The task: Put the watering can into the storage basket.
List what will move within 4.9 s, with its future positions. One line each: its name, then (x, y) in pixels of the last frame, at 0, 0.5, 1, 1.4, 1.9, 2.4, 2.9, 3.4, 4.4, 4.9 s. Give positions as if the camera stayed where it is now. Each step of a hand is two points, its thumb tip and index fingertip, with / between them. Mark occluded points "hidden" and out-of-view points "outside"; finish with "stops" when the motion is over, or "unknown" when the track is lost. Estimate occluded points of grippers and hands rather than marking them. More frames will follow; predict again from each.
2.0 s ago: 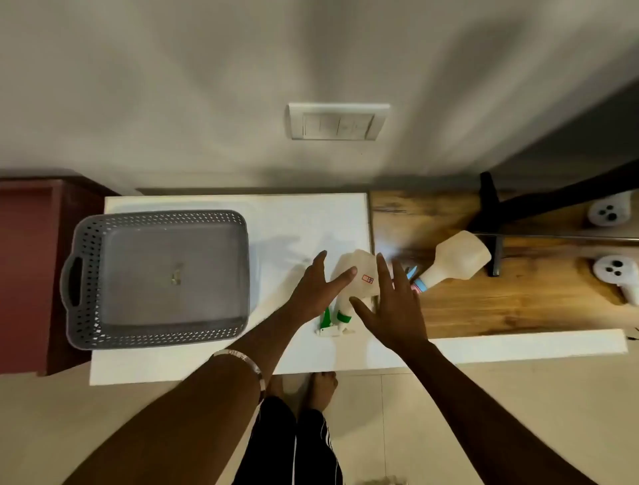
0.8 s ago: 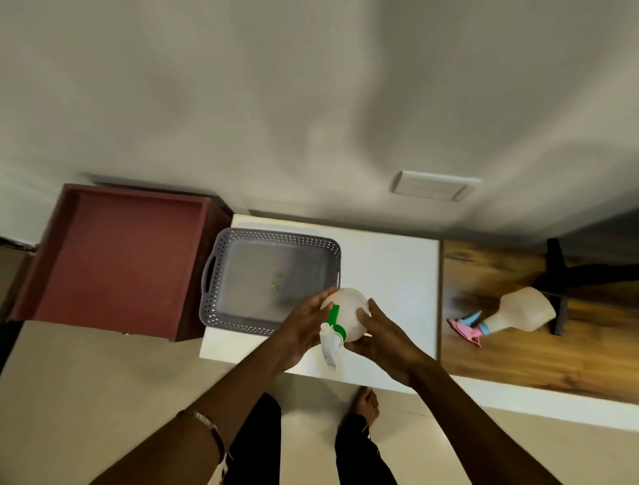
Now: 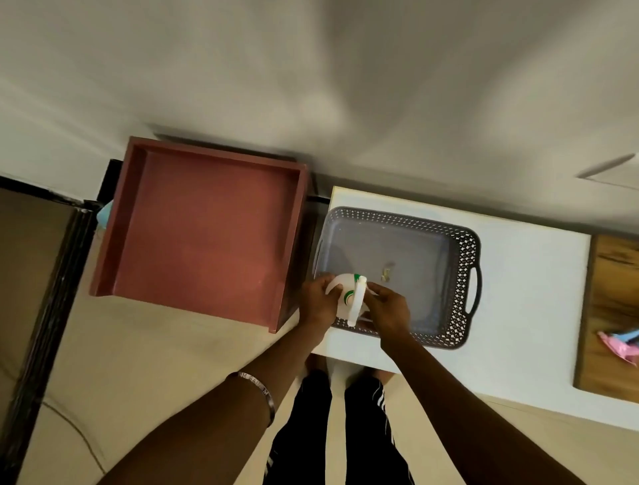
spray bottle with pink and blue head: (625, 346) (625, 346) (625, 346) (625, 346) (625, 346) (625, 346) (625, 346) outside (590, 306) (428, 255)
left hand: (341, 286)/(337, 277) (335, 285)/(334, 279) (330, 287)/(335, 276) (335, 250)/(342, 254) (496, 249)/(475, 226) outside outside outside outside (439, 247)/(442, 225)
right hand: (362, 290)/(366, 284) (358, 291)/(365, 284) (358, 289)/(365, 282) (391, 279)/(397, 270) (554, 319)/(554, 301) outside outside outside outside (460, 249)/(456, 250)

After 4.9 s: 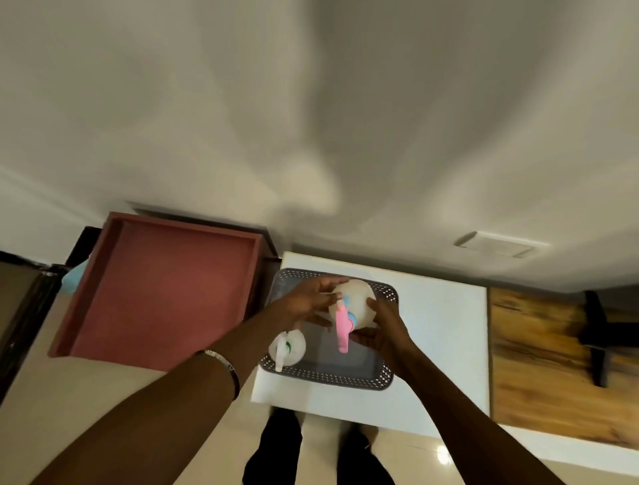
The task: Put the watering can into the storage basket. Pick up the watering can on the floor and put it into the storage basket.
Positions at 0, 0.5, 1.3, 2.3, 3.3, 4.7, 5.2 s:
spray bottle with pink and blue head: (350, 307) (304, 301) (298, 300) (294, 301) (294, 301) hidden hidden
left hand: (344, 299)/(349, 283) (293, 285)/(293, 282) (293, 295)/(291, 293) (252, 306)/(246, 287) outside outside outside
right hand: (364, 301)/(365, 302) (315, 291)/(320, 289) (304, 297)/(309, 296) (287, 287)/(301, 266) outside outside outside

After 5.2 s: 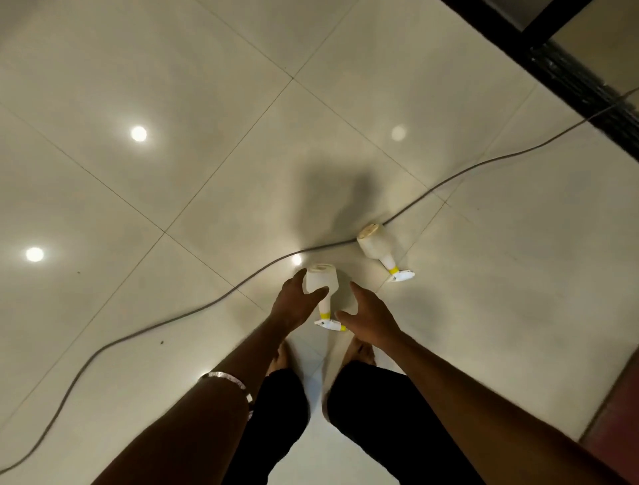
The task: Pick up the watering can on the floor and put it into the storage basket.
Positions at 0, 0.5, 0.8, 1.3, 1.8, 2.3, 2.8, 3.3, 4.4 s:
spray bottle with yellow collar and yellow nozzle: (323, 286) (323, 286) (320, 281) (315, 290) (315, 292) (333, 333) (442, 483) hidden hidden
left hand: (326, 287)/(303, 268) (321, 272)/(301, 257) (322, 269)/(307, 262) (311, 267)/(307, 266) (298, 264)/(302, 271) (298, 299)/(323, 318) (392, 399)/(387, 390) outside unknown
right hand: (336, 312)/(351, 282) (318, 287)/(339, 258) (314, 282)/(335, 260) (307, 280)/(327, 261) (313, 276)/(325, 259) (340, 309)/(336, 279) (490, 445)/(420, 374) unknown

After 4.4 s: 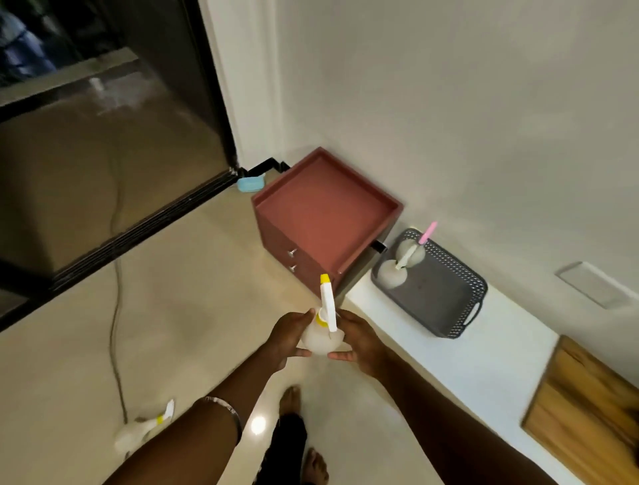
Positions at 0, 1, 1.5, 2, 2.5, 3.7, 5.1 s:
spray bottle with yellow collar and yellow nozzle: (323, 332) (443, 285) (435, 285) (430, 286) (427, 287) (430, 287) hidden
left hand: (315, 309)/(316, 320) (431, 285)/(427, 283) (425, 284)/(420, 282) (417, 284)/(413, 283) (414, 285)/(410, 286) (394, 305)/(378, 293) outside
right hand: (333, 313)/(326, 311) (448, 290)/(445, 285) (437, 289)/(436, 289) (432, 292)/(431, 292) (427, 294)/(426, 292) (410, 319)/(423, 309) outside/(138, 482)

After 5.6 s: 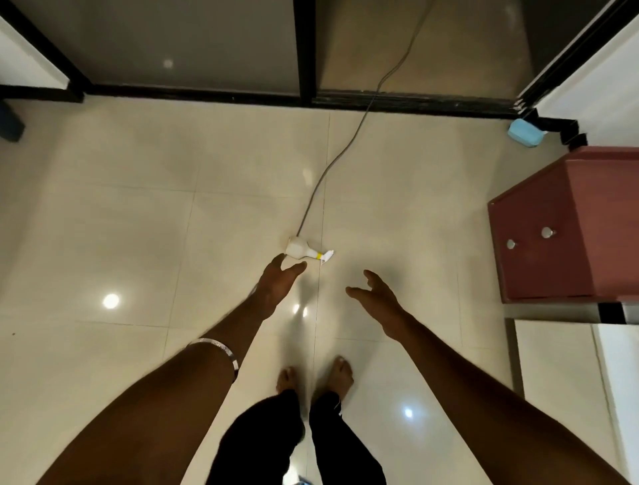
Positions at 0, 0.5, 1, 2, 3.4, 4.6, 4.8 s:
spray bottle with yellow collar and white nozzle: (302, 250) (302, 250) (302, 250) (305, 254) (307, 262) (366, 284) (395, 301)
left hand: (304, 262)/(285, 253) (303, 257)/(287, 252) (304, 243)/(291, 241) (301, 243)/(291, 239) (292, 248)/(296, 246) (365, 269)/(361, 261) (407, 296)/(401, 284)
right hand: (347, 288)/(365, 269) (324, 277)/(338, 268) (322, 259)/(334, 254) (318, 255)/(323, 253) (301, 254)/(306, 240) (368, 301)/(382, 275) (407, 329)/(426, 300)

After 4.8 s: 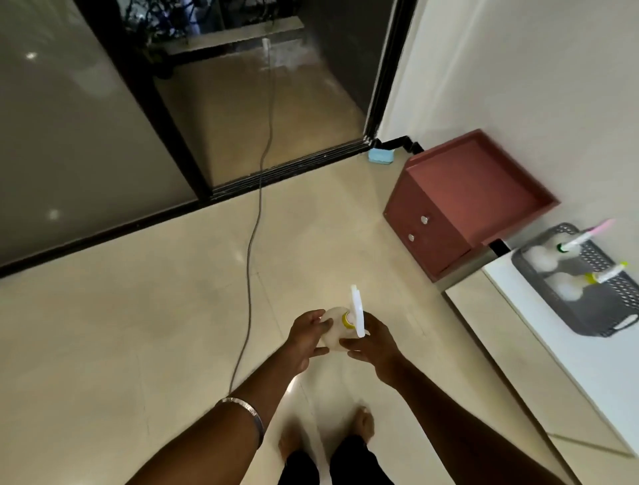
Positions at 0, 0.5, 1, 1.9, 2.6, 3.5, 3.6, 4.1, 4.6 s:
spray bottle with yellow collar and white nozzle: (339, 327) (481, 316) (609, 301) outside (628, 264) (606, 270) (606, 269) (606, 266) (628, 260)
left hand: (331, 320)/(327, 313) (471, 308)/(459, 300) (600, 291)/(588, 284) outside (626, 254)/(614, 255) (606, 259)/(598, 261) (606, 257)/(599, 261) (607, 256)/(604, 264) outside/(633, 239)
right hand: (341, 344)/(346, 316) (482, 331)/(487, 308) (604, 309)/(617, 301) outside (621, 266)/(630, 265) (600, 271)/(607, 273) (598, 271)/(607, 273) (596, 268)/(603, 273) outside

